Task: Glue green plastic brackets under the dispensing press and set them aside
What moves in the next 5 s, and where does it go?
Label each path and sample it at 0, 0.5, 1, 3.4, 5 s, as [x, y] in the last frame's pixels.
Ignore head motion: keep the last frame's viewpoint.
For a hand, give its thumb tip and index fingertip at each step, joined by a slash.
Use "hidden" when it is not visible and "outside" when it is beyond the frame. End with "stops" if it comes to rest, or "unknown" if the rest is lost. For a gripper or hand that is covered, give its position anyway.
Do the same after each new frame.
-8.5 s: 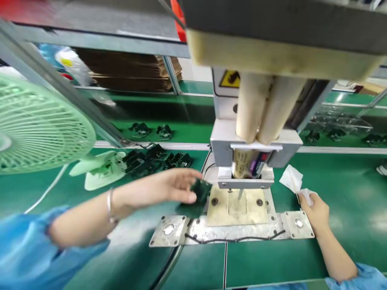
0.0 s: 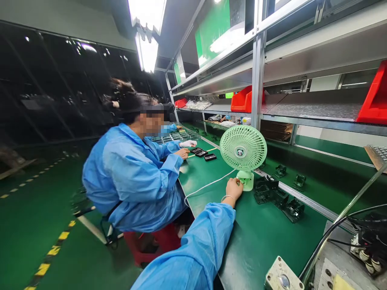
green plastic bracket: hidden outside outside outside [348, 194]
left hand: [242, 182]/[239, 182] [241, 179]/[238, 179] [299, 209]/[294, 202] outside [335, 192]/[330, 176]

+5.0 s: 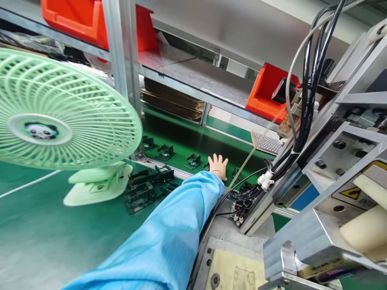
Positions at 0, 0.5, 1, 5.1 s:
green plastic bracket: [207, 167] [221, 163] outside hidden
crumpled white wiping cloth: hidden hidden outside [299, 240]
left hand: [229, 174]/[228, 160] [227, 164]/[223, 156] outside unknown

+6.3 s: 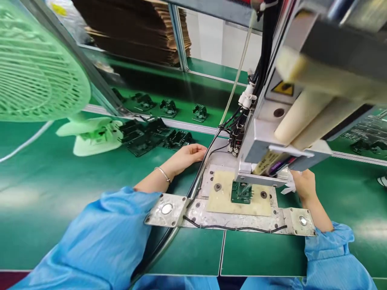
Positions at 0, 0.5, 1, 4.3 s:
green plastic bracket: [241, 192] [241, 192] [233, 217] hidden
left hand: [211, 153]/[208, 154] [239, 204]/[240, 163] [248, 207]/[243, 200] unknown

